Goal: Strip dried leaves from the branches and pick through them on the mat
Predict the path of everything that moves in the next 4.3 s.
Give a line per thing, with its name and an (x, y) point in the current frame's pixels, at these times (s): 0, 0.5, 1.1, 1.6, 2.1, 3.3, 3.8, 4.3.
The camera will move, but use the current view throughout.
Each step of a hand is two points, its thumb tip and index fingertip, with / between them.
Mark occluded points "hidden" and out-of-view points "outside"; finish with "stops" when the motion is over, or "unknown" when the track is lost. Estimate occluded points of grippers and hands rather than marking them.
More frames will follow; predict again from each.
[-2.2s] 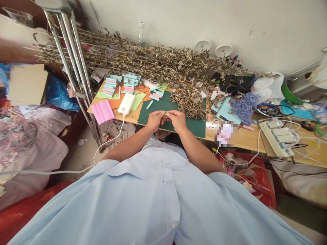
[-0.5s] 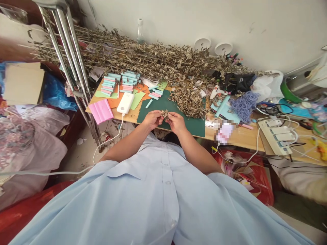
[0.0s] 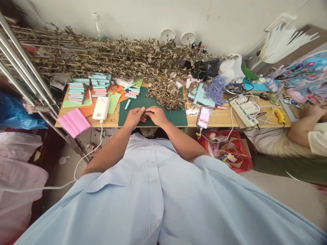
small clump of dried leaves: (145, 113) (151, 107) (145, 111) (144, 112) (145, 112) (150, 115) (152, 114) (153, 112)
right hand: (146, 113)/(144, 112) (152, 104)/(152, 105) (146, 109)/(148, 110) (144, 111)/(144, 110) (147, 110)/(149, 110) (152, 117)/(149, 115) (154, 112)/(149, 107) (155, 109)/(153, 109)

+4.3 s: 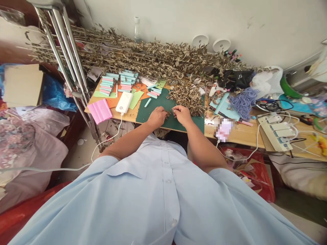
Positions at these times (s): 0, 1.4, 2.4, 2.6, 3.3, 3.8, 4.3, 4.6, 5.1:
small clump of dried leaves: (171, 114) (164, 113) (164, 116) (165, 116) (163, 115) (161, 116) hidden hidden hidden
light blue paper tube: (148, 102) (148, 102) (151, 102) (154, 107) (156, 116) stops
left hand: (165, 116)/(167, 117) (167, 111)/(163, 110) (150, 104)/(150, 105) (153, 107)/(153, 108) (157, 118)/(158, 116) (157, 118)/(157, 118) (160, 116)/(161, 115) stops
right hand: (174, 111)/(172, 110) (164, 112)/(163, 110) (169, 115)/(168, 116) (170, 114)/(169, 116) (162, 110)/(163, 110) (160, 114)/(160, 114) (160, 114)/(156, 115) (159, 114)/(156, 116) (159, 115)/(158, 117)

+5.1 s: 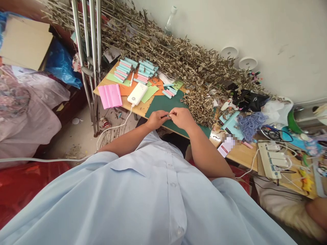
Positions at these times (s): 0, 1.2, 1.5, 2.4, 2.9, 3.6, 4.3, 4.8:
right hand: (171, 115)/(169, 117) (166, 119)/(169, 114) (168, 117)/(169, 115) (166, 116)/(170, 115) (166, 118)/(169, 114) (166, 115)/(169, 115) (167, 117)/(170, 115) (171, 113)/(173, 111)

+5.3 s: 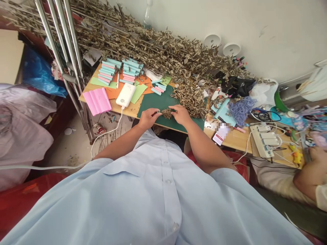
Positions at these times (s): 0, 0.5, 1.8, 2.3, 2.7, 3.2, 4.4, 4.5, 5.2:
light blue paper tube: (156, 113) (166, 117) (162, 112) (159, 113) stops
left hand: (161, 113)/(160, 112) (170, 119)/(170, 118) (164, 114)/(164, 113) (163, 114)/(163, 113) stops
right hand: (171, 112)/(168, 107) (171, 111)/(168, 111) (167, 108)/(168, 106) (162, 112)/(160, 110) (163, 114)/(160, 115) (162, 113)/(161, 112) (160, 116)/(161, 114) (159, 116)/(160, 114) (160, 117)/(159, 109)

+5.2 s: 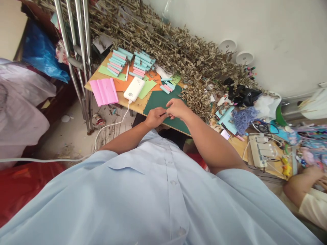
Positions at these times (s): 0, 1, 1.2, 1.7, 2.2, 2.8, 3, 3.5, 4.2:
right hand: (166, 115)/(166, 107) (167, 115)/(167, 110) (167, 115)/(166, 109) (167, 114)/(169, 109) (166, 115)/(165, 108) (166, 113)/(165, 113) (165, 113)/(167, 113) stops

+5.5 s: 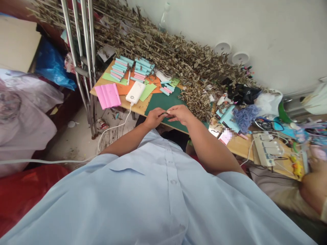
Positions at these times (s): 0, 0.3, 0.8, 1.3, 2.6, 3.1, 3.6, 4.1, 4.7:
right hand: (164, 113)/(168, 112) (165, 113)/(167, 114) (169, 119)/(166, 113) (168, 113)/(168, 114) (168, 112)/(169, 113) (166, 114)/(169, 114) (167, 115)/(168, 114) (169, 112)/(168, 111) (168, 116)/(169, 107)

